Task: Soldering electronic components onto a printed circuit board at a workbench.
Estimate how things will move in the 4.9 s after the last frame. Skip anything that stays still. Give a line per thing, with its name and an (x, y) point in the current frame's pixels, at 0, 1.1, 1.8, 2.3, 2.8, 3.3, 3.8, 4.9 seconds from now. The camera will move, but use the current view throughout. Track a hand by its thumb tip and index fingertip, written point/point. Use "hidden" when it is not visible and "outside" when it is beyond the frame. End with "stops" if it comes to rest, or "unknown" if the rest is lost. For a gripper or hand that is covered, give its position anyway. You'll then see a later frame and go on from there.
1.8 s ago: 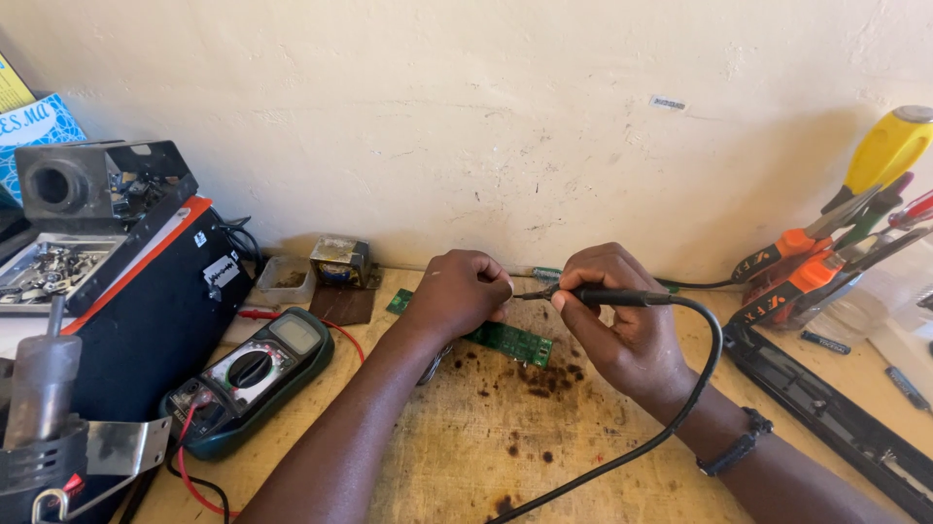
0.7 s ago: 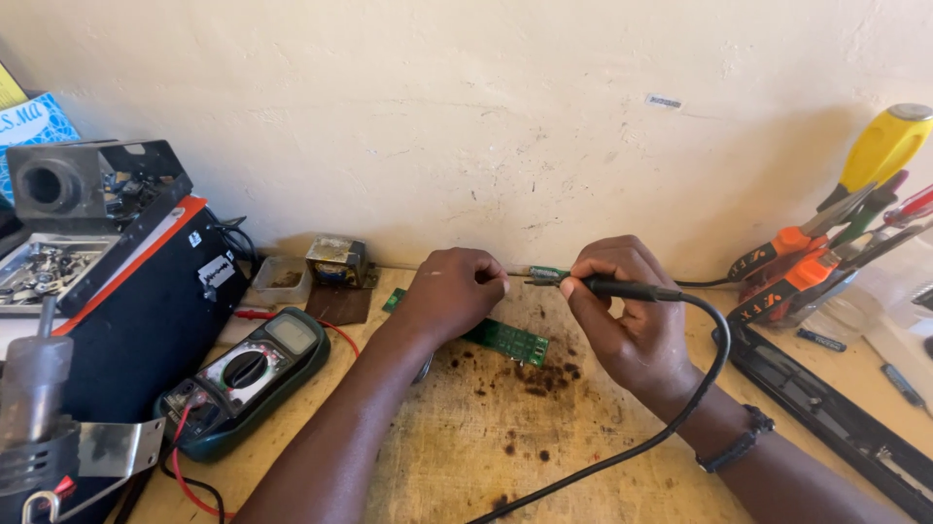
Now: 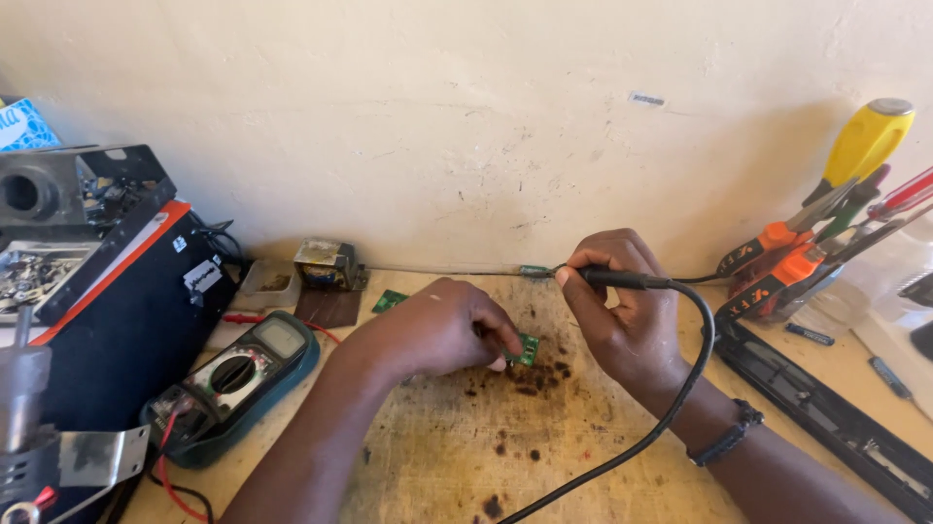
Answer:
black soldering iron: (604, 277) (596, 283) (594, 281) (593, 282) (597, 275) (584, 285) stops
short thin wire piece: (510, 362) (515, 281) (493, 276) (506, 275) (502, 276) stops
left hand: (505, 372)/(522, 358) (510, 279)/(516, 275) (489, 276)/(492, 273) (494, 269)/(498, 266) (488, 281)/(495, 276) stops
right hand: (561, 263)/(571, 265) (556, 268)/(563, 269) (555, 267)/(563, 268) (556, 265)/(561, 268) (561, 263)/(569, 262) (544, 274)/(549, 270) stops

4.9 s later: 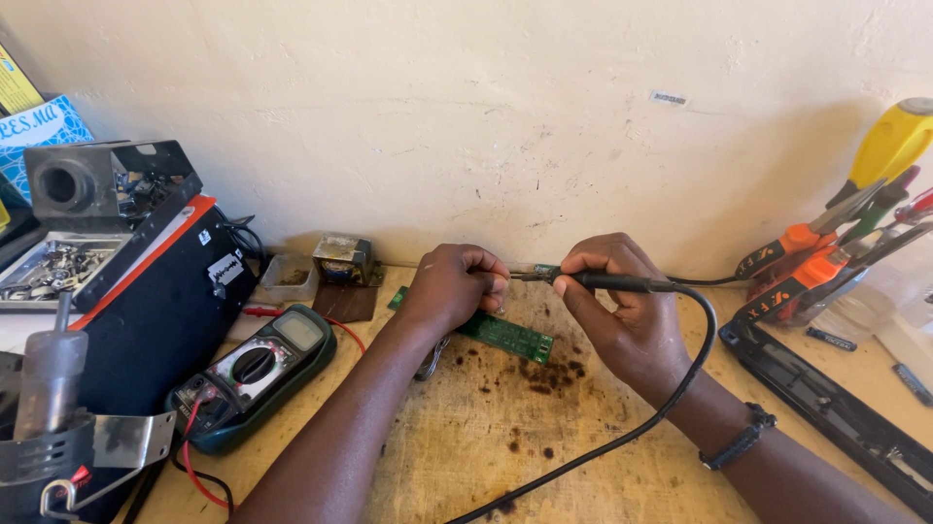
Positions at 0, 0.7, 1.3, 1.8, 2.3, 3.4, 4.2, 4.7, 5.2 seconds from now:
right hand: (562, 272)/(565, 268) (567, 269)/(569, 264) (565, 271)/(567, 265) (563, 274)/(564, 268) (560, 277)/(561, 271) (558, 280)/(557, 275) (565, 276)/(566, 270) (558, 280)/(559, 273) (552, 287)/(550, 280)

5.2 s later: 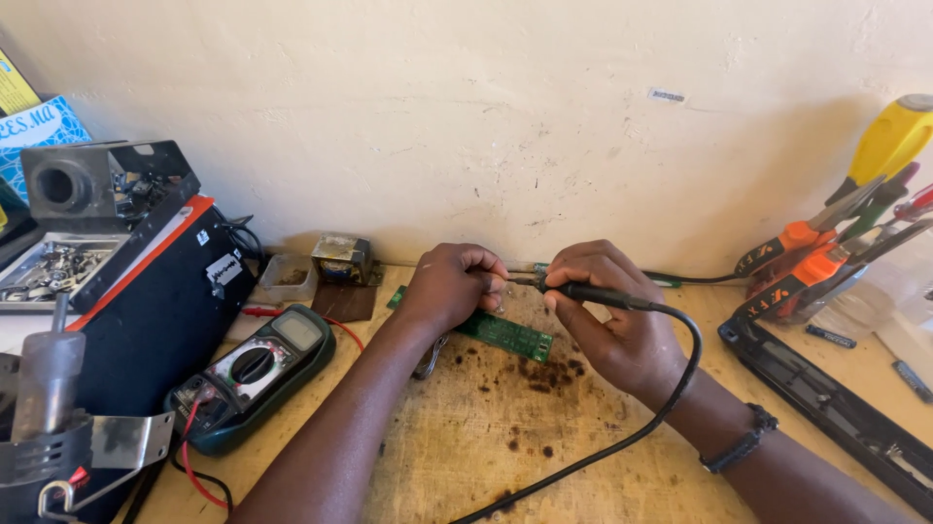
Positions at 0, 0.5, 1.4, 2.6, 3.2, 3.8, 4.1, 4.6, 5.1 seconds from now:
black soldering iron: (589, 294) (591, 296) (592, 288) (613, 246) hidden outside (18, 176) (5, 208) (5, 208)
short thin wire piece: (510, 279) (511, 280) (512, 279) (510, 275) (506, 273) (472, 251) (454, 240) (423, 221) (420, 225)
left hand: (500, 285)/(510, 281) (500, 283)/(510, 280) (500, 282)/(509, 280) (499, 284)/(507, 284) (481, 274)/(484, 271) (469, 253)/(475, 251) (478, 267)/(487, 266) (407, 226)/(423, 216) (410, 221)/(417, 220)
right hand: (552, 286)/(550, 279) (554, 287)/(550, 282) (557, 277)/(557, 272) (561, 236)/(574, 240) unknown

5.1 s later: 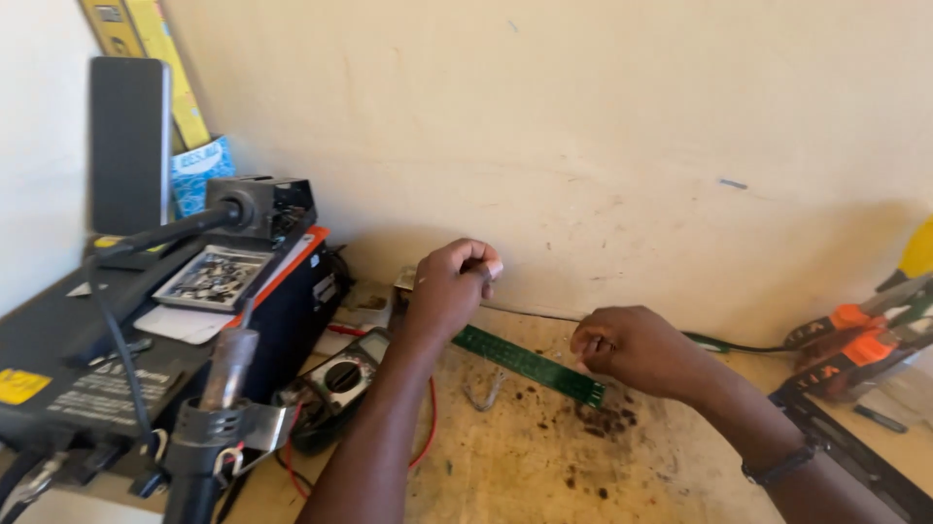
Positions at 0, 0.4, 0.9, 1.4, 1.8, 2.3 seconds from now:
short thin wire piece: (503, 271) (552, 319) (574, 341) (591, 353) (621, 373) (658, 399)
left hand: (495, 266)/(500, 266) (543, 322)/(549, 318) (562, 341)/(570, 337) (581, 355)/(587, 349) (615, 370)/(620, 368) (646, 393)/(656, 391)
right hand: (589, 356)/(577, 349) (561, 350)/(562, 346) (610, 377)/(607, 378) (620, 374)/(615, 375) (651, 418)/(645, 411) (675, 392)/(660, 395)

